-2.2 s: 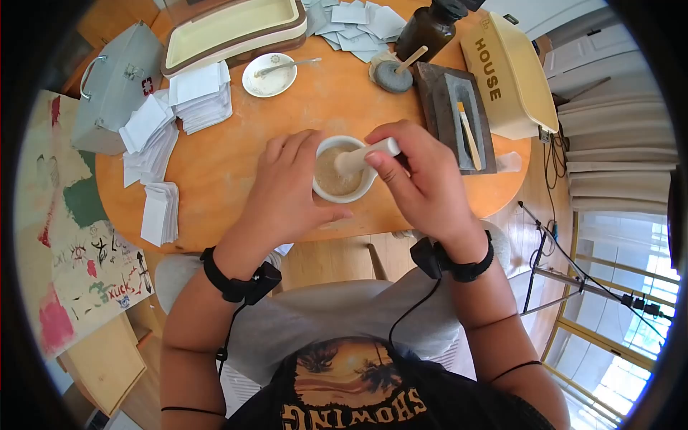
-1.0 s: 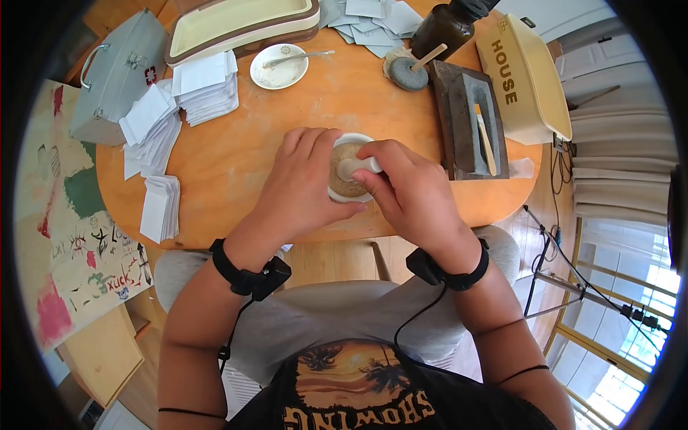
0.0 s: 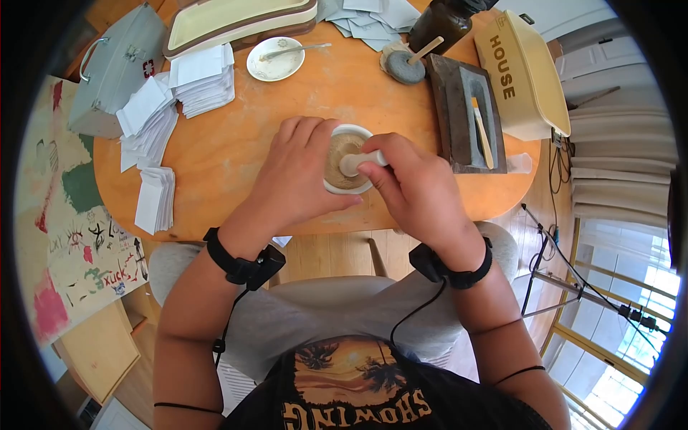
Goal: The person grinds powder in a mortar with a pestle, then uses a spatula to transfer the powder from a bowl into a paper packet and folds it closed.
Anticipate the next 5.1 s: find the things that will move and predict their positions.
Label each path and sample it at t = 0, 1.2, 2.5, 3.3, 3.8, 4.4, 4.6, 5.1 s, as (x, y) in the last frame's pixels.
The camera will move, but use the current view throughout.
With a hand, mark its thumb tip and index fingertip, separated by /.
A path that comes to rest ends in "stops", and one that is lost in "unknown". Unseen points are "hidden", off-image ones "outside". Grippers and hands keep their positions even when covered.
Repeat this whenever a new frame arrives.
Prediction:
white ceramic pestle: (362, 162) (358, 158) (363, 147) (373, 155) (364, 170) (347, 178) stops
right hand: (360, 169)/(371, 152) (355, 162)/(364, 147) (362, 151)/(369, 134) (368, 157)/(383, 145) (359, 176)/(375, 162) (342, 191)/(359, 175) (339, 192)/(355, 176) (340, 187)/(354, 171)

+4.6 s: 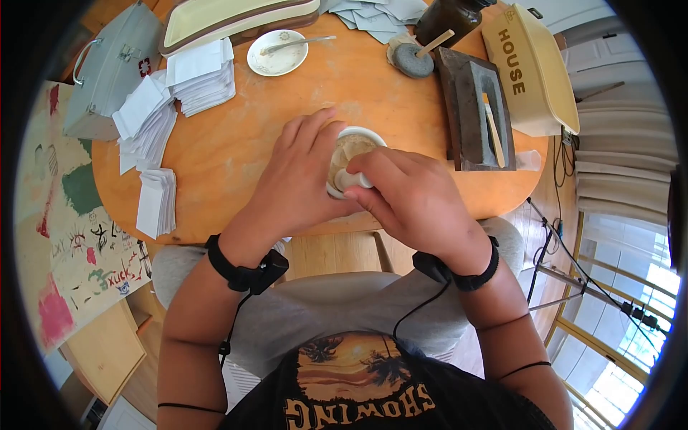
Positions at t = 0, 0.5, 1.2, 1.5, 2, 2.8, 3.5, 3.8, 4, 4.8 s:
white ceramic pestle: (353, 180) (354, 177) (386, 150) (391, 154) (376, 155) (389, 148) (390, 149) (379, 166) (360, 180) (346, 173)
right hand: (348, 194)/(365, 177) (350, 188)/(364, 172) (382, 156)/(395, 138) (386, 161)/(400, 142) (372, 165)/(382, 147) (384, 157)/(396, 136) (383, 158)/(398, 139) (374, 178)/(387, 160) (357, 195)/(368, 176) (343, 189)/(354, 169)

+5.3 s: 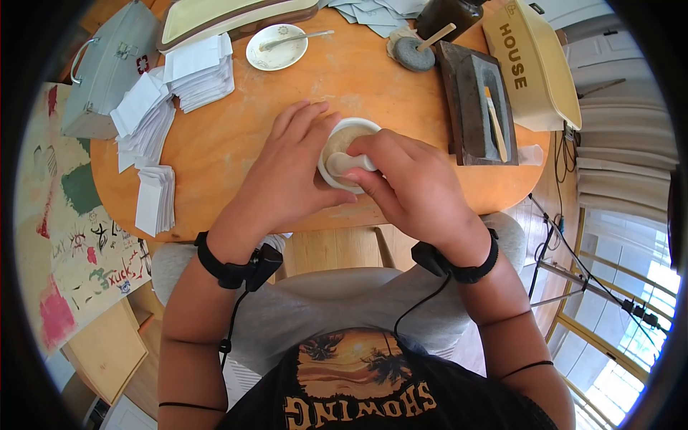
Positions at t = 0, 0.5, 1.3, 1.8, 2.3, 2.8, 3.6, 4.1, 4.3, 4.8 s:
white ceramic pestle: (350, 163) (349, 162) (349, 146) (361, 140) (372, 137) (379, 145) (377, 169) (367, 172) (365, 173) (358, 173)
right hand: (347, 177)/(358, 157) (344, 177)/(359, 157) (348, 161)/(353, 138) (360, 150)/(368, 131) (373, 144)/(382, 126) (375, 154)/(387, 136) (374, 180)/(386, 160) (366, 185)/(375, 164) (364, 185)/(374, 164) (357, 183)/(364, 163)

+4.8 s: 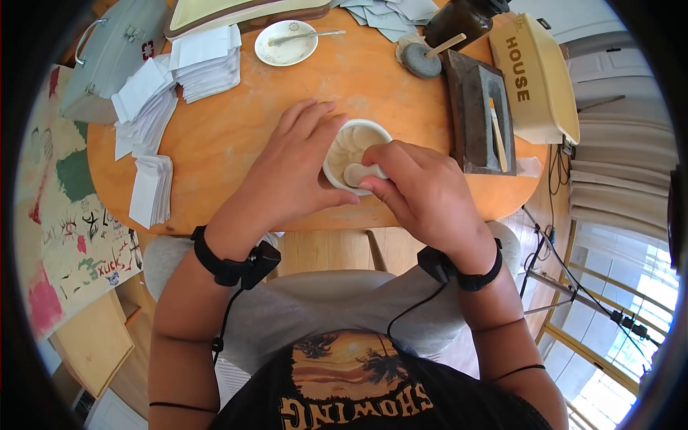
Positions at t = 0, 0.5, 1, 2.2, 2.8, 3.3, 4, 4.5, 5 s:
white ceramic pestle: (364, 174) (354, 168) (352, 161) (374, 140) (386, 148) (392, 157) (403, 156) (426, 140) (419, 150)
right hand: (363, 184)/(371, 164) (353, 185)/(361, 162) (352, 175)/(357, 156) (373, 148)/(386, 131) (389, 155)/(399, 141) (396, 165)/(403, 151) (410, 160)/(415, 147) (442, 133)/(442, 131) (433, 141)/(434, 137)

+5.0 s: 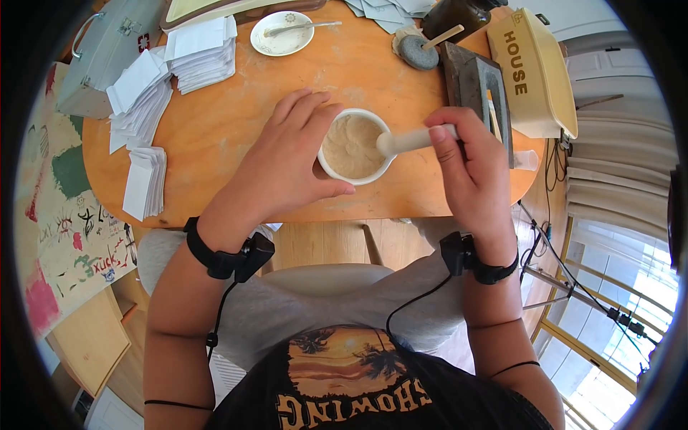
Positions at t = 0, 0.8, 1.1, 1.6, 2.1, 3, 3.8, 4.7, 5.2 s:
white ceramic pestle: (416, 139) (428, 130) (433, 129) (430, 131) (398, 147) (379, 160) (364, 165) (355, 161) (349, 159)
right hand: (430, 129)/(431, 126) (446, 116)/(445, 114) (447, 115)/(447, 114) (443, 117)/(444, 116) (409, 138)/(413, 132) (380, 164)/(390, 154) (366, 174)/(374, 160) (356, 172)/(371, 160) (351, 170)/(361, 155)

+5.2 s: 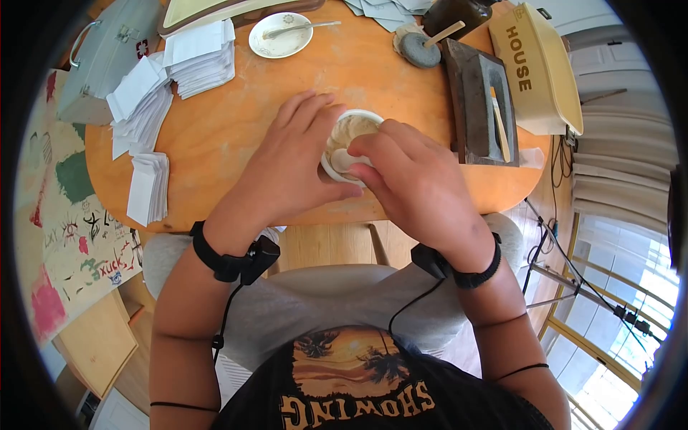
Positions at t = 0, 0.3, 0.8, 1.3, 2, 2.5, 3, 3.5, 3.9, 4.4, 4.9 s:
white ceramic pestle: (350, 161) (349, 161) (347, 148) (353, 136) (373, 128) (374, 129) (380, 130) (383, 133) (387, 138) (391, 144) (390, 149)
left hand: (341, 179)/(340, 109) (349, 184)/(340, 106) (345, 183)/(339, 107) (350, 186)/(340, 107) (346, 188)/(340, 108) (348, 188)/(341, 106) (279, 83)/(284, 103) (320, 132)/(312, 109) (350, 189)/(346, 105) (350, 185)/(347, 106) (348, 183)/(350, 103)
right hand: (353, 172)/(362, 157) (350, 172)/(360, 156) (349, 161)/(356, 142) (354, 142)/(363, 125) (371, 131)/(382, 118) (377, 129)/(388, 117) (379, 129)/(393, 118) (386, 133)/(398, 123) unknown

